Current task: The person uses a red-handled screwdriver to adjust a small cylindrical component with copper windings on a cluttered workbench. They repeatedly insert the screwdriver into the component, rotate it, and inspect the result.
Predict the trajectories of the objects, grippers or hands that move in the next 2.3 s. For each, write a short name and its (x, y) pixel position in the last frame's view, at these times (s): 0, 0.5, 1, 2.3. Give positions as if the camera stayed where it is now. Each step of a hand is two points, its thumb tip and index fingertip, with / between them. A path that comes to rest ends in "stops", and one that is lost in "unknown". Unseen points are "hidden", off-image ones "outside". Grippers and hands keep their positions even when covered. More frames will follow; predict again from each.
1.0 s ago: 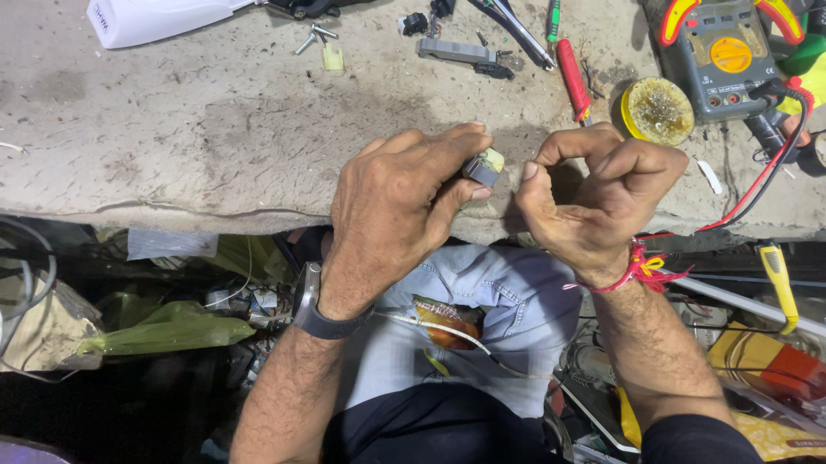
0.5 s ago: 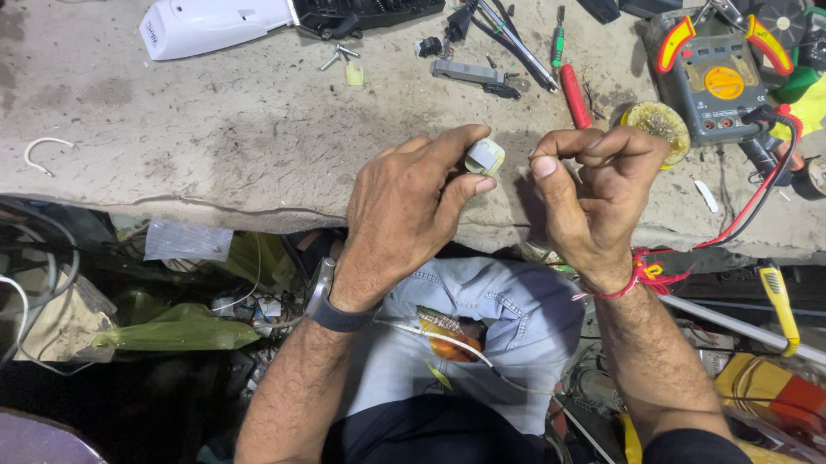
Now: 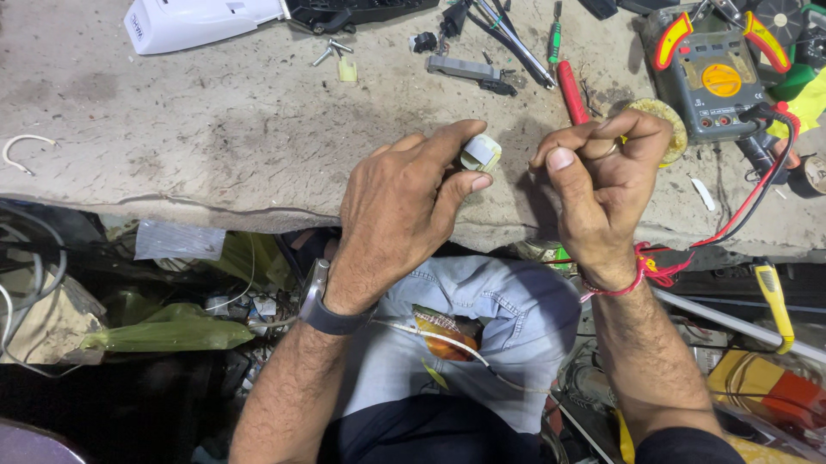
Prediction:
copper wound coil: (480, 152) (478, 153) (482, 161) (508, 158)
left hand: (493, 181)/(477, 122) (481, 180)/(463, 94) (494, 190)/(483, 128) (489, 158)/(506, 110)
right hand: (556, 156)/(602, 137) (529, 166)/(585, 151) (523, 176)/(562, 149) (509, 198)/(525, 142)

